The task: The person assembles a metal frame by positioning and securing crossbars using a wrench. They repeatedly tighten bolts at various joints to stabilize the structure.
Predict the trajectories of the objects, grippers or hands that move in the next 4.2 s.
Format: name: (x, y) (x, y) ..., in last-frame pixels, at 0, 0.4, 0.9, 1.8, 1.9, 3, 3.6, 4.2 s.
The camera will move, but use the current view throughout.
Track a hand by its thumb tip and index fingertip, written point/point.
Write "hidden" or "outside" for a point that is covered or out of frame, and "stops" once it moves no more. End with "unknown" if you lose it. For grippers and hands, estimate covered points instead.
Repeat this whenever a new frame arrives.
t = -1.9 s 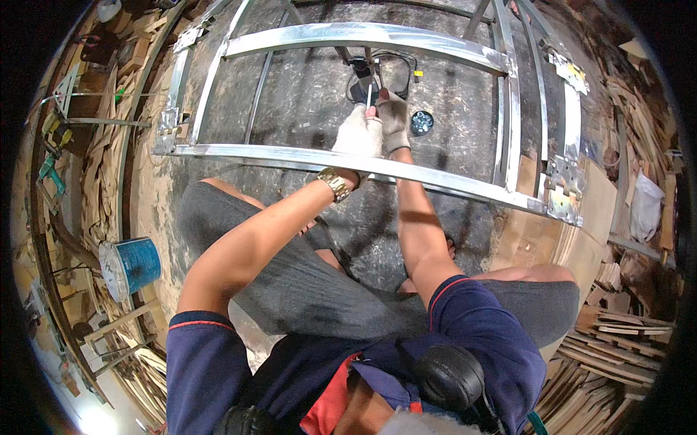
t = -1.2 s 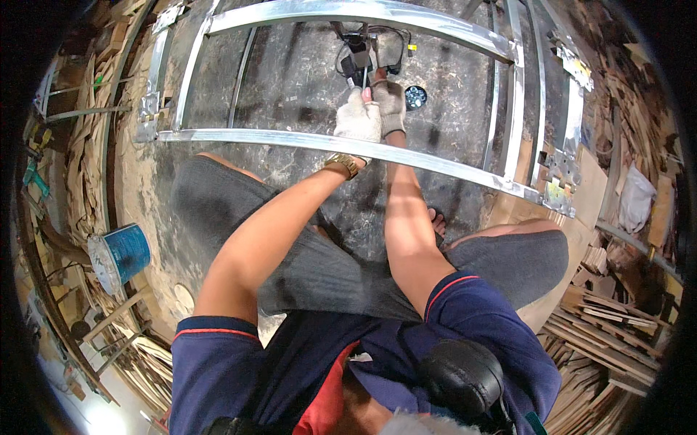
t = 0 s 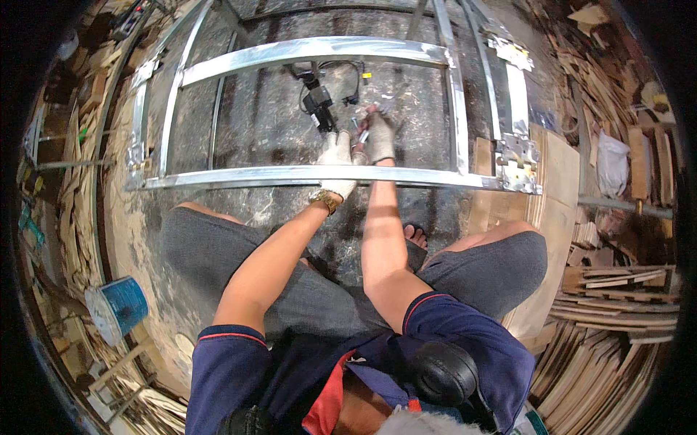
silver wrench: (363, 128) (390, 105) (390, 105) (390, 105) (390, 105) (390, 105) hidden hidden
silver combination wrench: hidden hidden hidden (379, 126) (378, 123) (370, 112) (370, 112) hidden
left hand: (355, 150)/(348, 141) (358, 166)/(347, 161) (401, 238)/(407, 216) (293, 41)/(287, 38) (295, 46)/(290, 45) (327, 44)/(325, 43) (318, 9)/(316, 6) (361, 55)/(337, 55)
right hand: (371, 107)/(364, 112) (395, 122)/(399, 129) (371, 122)/(381, 126) (392, 122)/(396, 111) (389, 123)/(391, 114) (361, 240)/(368, 227) (426, 130)/(453, 105) (451, 122)/(466, 126)

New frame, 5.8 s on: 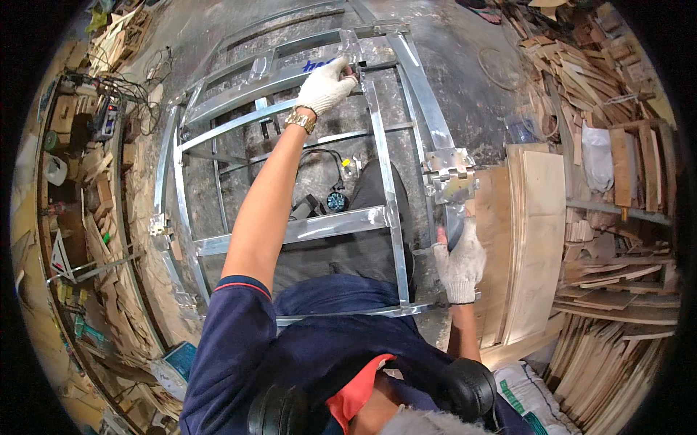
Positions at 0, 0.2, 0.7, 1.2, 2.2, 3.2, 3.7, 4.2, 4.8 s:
hinged steel tube frame: (305, 174) (306, 171) (307, 167) (308, 161) (301, 155) (300, 167) (301, 161) (301, 166) (311, 170)
left hand: (353, 78)/(347, 76) (355, 73)/(348, 70) (357, 72)/(356, 60) (356, 68)/(353, 62) (351, 67)/(349, 69) (360, 67)/(354, 66) (363, 66)/(359, 66) (370, 68)/(362, 66) (373, 63)/(368, 63)
right hand: (444, 233)/(465, 209) (446, 229)/(466, 211) (445, 225)/(468, 207) (446, 221)/(469, 207) (442, 222)/(464, 204) (445, 222)/(469, 204) (450, 218)/(476, 199) (454, 213)/(480, 195) (456, 211)/(483, 194)

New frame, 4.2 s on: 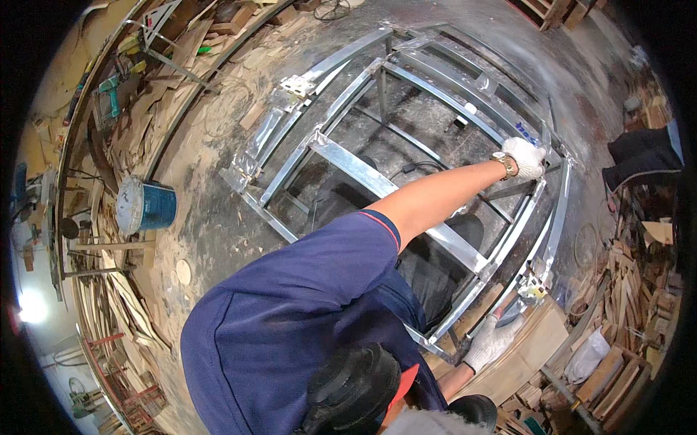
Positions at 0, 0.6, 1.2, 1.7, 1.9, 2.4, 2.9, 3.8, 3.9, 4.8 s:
hinged steel tube frame: (408, 169) (408, 179) (427, 172) (445, 160) (444, 160) (446, 160) (446, 163) (427, 165) stops
left hand: (538, 169)/(532, 160) (542, 168)/(536, 163) (540, 167)/(539, 158) (531, 163)/(527, 156) (531, 163)/(528, 157) (529, 162)/(524, 155) (529, 160)/(525, 152) (530, 161)/(523, 158) (530, 161)/(522, 157) (532, 156)/(518, 153)
right hand: (500, 308)/(521, 312) (504, 308)/(524, 313) (492, 310)/(508, 316) (490, 304)/(507, 310) (490, 304)/(506, 310) (491, 304)/(507, 309) (491, 304)/(506, 310) (492, 307)/(511, 312) stops

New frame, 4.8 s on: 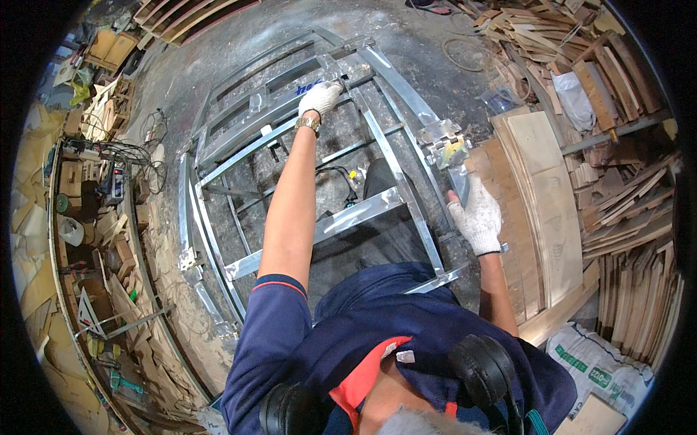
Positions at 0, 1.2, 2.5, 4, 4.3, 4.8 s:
left hand: (339, 84)/(334, 94) (352, 83)/(350, 92) (351, 83)/(347, 97) (345, 81)/(343, 86) stops
right hand: (452, 192)/(471, 173) (355, 81)/(362, 84) (354, 78)/(364, 82) (353, 76)/(356, 78) stops

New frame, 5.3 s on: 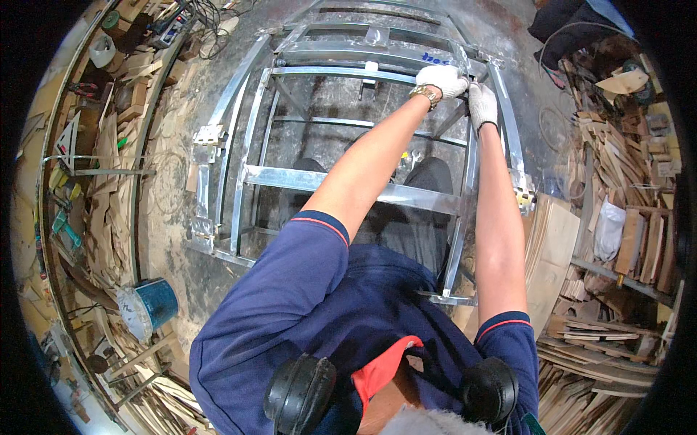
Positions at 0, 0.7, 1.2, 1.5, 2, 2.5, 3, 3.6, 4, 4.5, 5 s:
left hand: (466, 81)/(453, 83) (465, 83)/(455, 82) (466, 80)/(455, 79) (466, 83)/(453, 85) (467, 83)/(455, 81) (464, 80)/(455, 79) (463, 79)/(451, 82) (461, 83)/(451, 85) (460, 70)/(449, 70) (403, 78)/(411, 85) (455, 82)/(448, 80)

